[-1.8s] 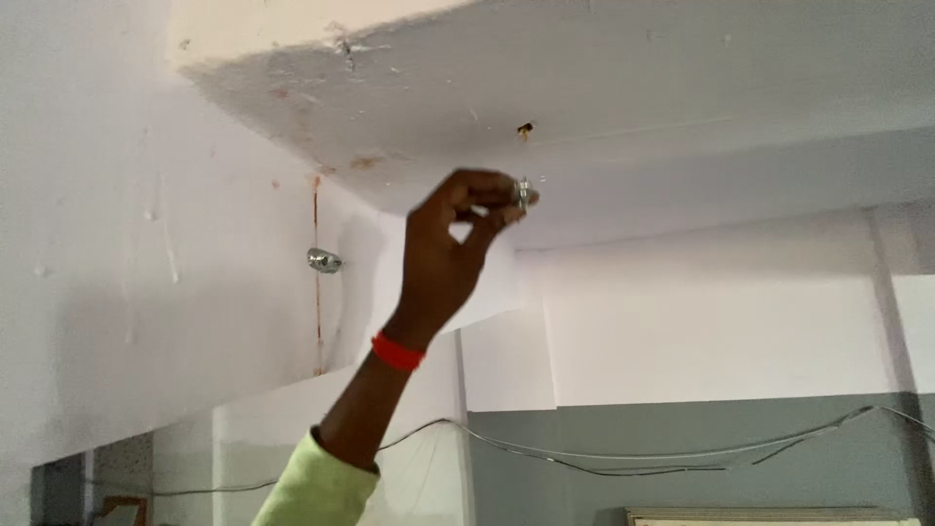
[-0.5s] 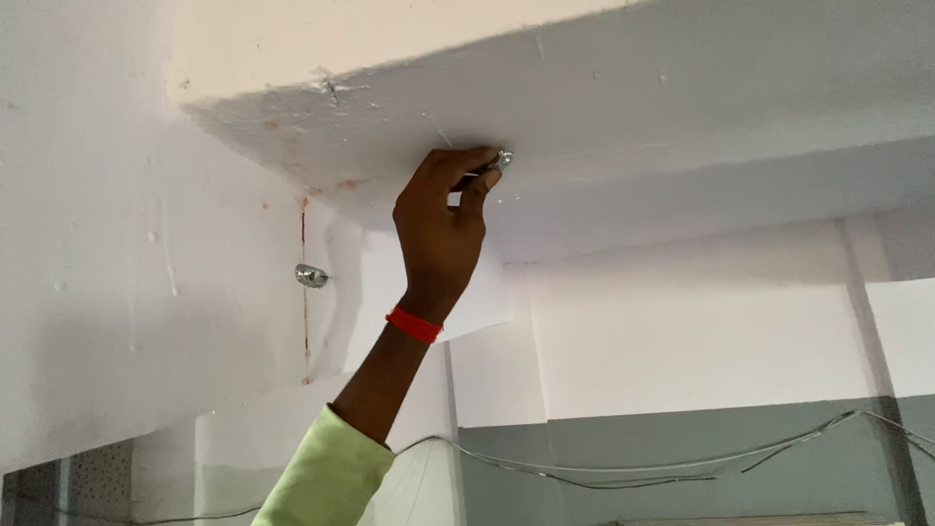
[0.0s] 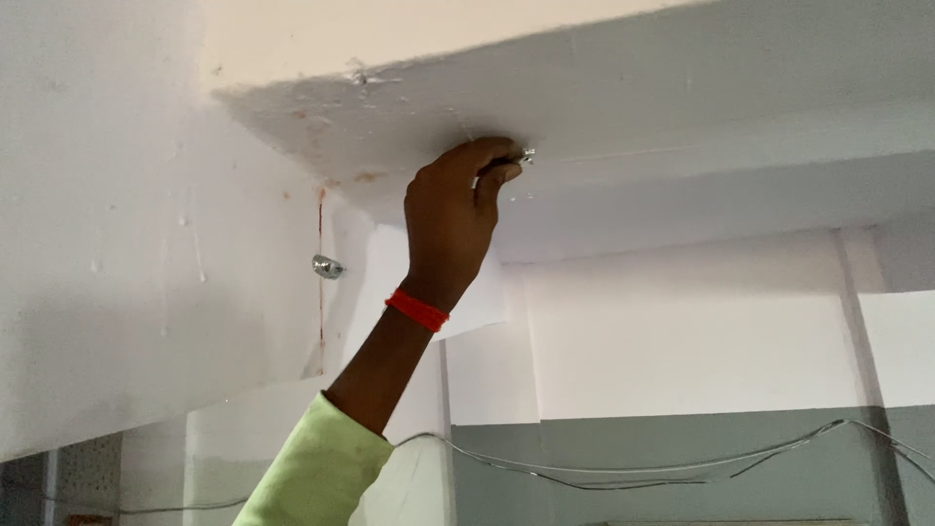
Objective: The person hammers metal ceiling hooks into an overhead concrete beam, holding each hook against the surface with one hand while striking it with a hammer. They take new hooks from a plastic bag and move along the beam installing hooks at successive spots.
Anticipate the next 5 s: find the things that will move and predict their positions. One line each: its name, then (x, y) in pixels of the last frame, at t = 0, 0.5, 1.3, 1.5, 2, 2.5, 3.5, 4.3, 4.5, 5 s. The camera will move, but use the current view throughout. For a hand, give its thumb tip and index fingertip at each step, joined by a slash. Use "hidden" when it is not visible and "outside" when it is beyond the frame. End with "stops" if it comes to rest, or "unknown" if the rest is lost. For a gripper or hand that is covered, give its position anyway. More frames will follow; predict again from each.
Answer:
small shiny metal hook: (523, 156) (529, 139) (531, 132) (530, 131) (528, 127) (527, 133) (530, 131) (529, 122) (529, 117) (533, 112)
hammer with wooden handle: hidden (627, 410) (599, 222) (590, 208) (573, 197) (563, 204) (573, 241) (570, 213) (576, 222) (568, 198)
left hand: (509, 162)/(516, 151) (508, 148)/(517, 134) (515, 139)/(517, 127) (516, 139)/(515, 127) (511, 133)/(520, 123) (505, 139)/(518, 124) (506, 137)/(521, 121) (503, 129)/(523, 112) stops

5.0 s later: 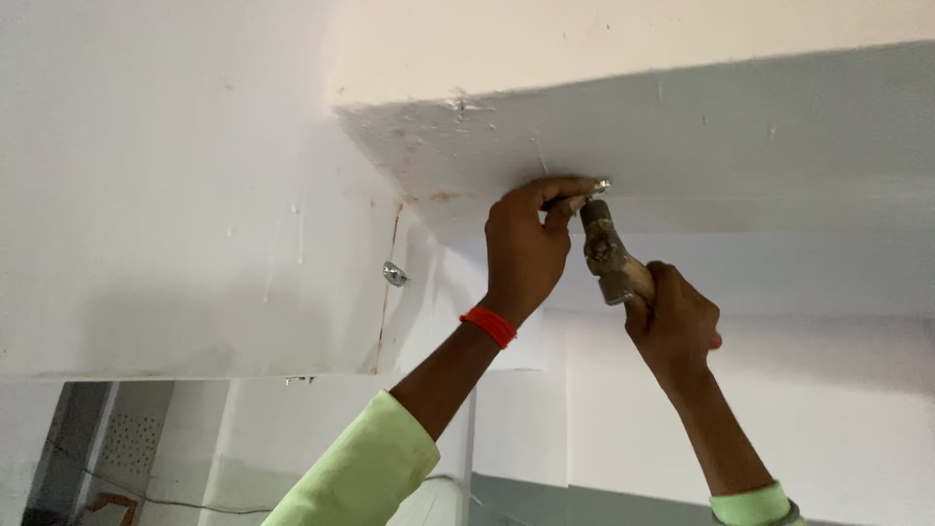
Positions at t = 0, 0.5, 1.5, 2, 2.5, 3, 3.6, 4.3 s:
hammer with wooden handle: (618, 262) (612, 264) (619, 266) (616, 259) (639, 269) (653, 274) (676, 318) (660, 336)
left hand: (574, 197)/(592, 185) (575, 196)/(583, 185) (573, 196)/(586, 183) (572, 194)/(589, 180) (571, 193)/(590, 181) (578, 197)/(589, 181) (581, 201)/(615, 185) (592, 198)/(603, 189)
right hand: (635, 287)/(646, 272) (629, 287)/(643, 274) (630, 290)/(638, 276) (626, 289)/(633, 274) (637, 293)/(636, 272) (634, 295)/(630, 295) (649, 337)/(642, 349) (637, 356)/(647, 351)

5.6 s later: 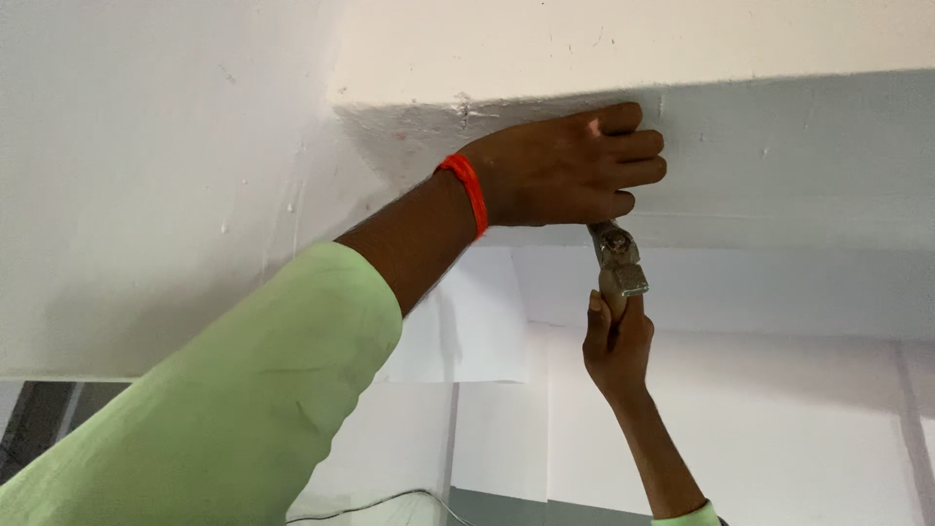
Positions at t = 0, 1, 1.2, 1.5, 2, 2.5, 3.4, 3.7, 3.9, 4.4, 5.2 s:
hammer with wooden handle: (618, 263) (601, 268) (630, 328) (633, 330) (620, 302) (595, 257) (651, 274) (631, 359) (632, 328) (595, 327) (629, 296)
left hand: (587, 195)/(571, 195) (571, 165)/(566, 182) (558, 159)/(563, 180) (579, 160)/(575, 178) (575, 157)/(572, 172) (568, 165)/(569, 173) (579, 155)/(583, 169) (584, 148)/(580, 166) (579, 156)/(586, 167) (575, 157)/(583, 169) (577, 161)/(591, 170)
right hand: (596, 298)/(601, 287) (577, 293)/(575, 295) (572, 291)/(571, 296) (567, 291)/(566, 296) (565, 275)/(560, 299) (568, 275)/(567, 301) (633, 320)/(618, 321) (573, 347)/(578, 361) (592, 290)/(592, 282) (583, 273)/(588, 282) (584, 249)/(583, 250)

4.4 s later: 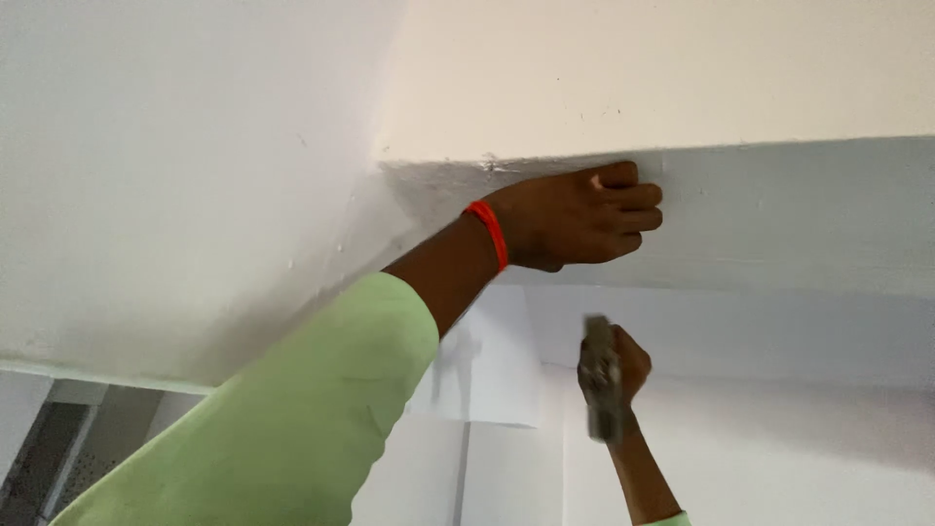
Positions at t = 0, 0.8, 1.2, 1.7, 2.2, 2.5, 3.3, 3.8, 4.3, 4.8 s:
hammer with wooden handle: (600, 376) (633, 345) (650, 385) (598, 303) (616, 363) (623, 364) (636, 336) (646, 365) (613, 309) (632, 379)
left hand: (577, 218)/(584, 229) (579, 222)/(591, 230) (584, 215)/(584, 229) (577, 221)/(584, 225) (580, 212)/(585, 225) (589, 215)/(593, 225) (608, 201)/(586, 222) (598, 207)/(589, 225) (595, 216)/(594, 221) (598, 208)/(597, 222)
right hand: (588, 322)/(593, 331) (589, 299)/(589, 299) (615, 318)/(602, 334) (580, 308)/(580, 310) (573, 319)/(580, 312) (588, 338)/(594, 322) (605, 311)/(604, 311) (602, 319)/(607, 306) (592, 301)/(591, 308) (589, 305)/(588, 305)

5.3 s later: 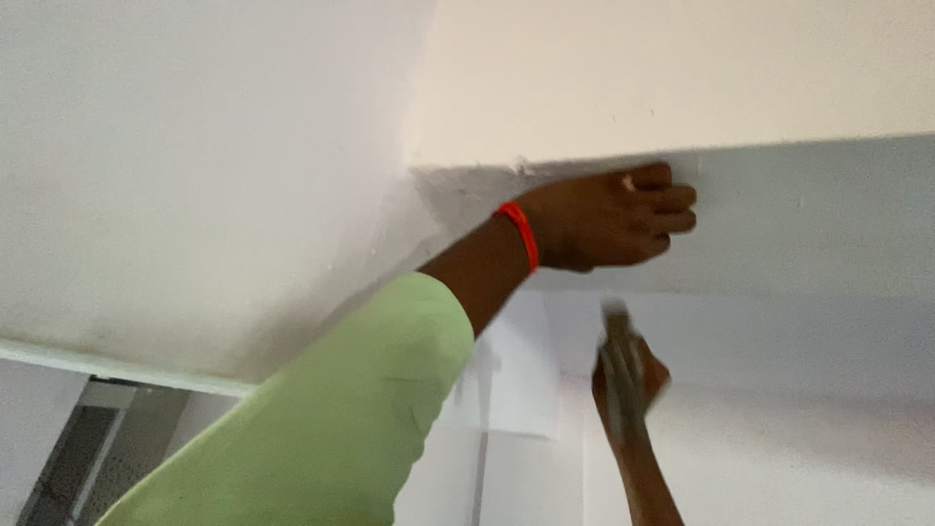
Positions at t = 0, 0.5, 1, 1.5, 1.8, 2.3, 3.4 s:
hammer with wooden handle: (622, 368) (635, 328) (635, 333) (640, 307) (665, 374) (651, 377) (633, 311)
left hand: (620, 218)/(611, 232) (615, 223)/(609, 232) (620, 220)/(613, 230) (625, 218)/(616, 228) (626, 222)/(616, 232) (625, 221)/(632, 227) (596, 220)/(625, 231)
right hand: (606, 331)/(606, 339) (604, 318)/(604, 319) (609, 324)/(611, 323) (613, 301)/(615, 304) (613, 302)/(615, 297) (614, 308)/(615, 296) (612, 320)/(607, 333)

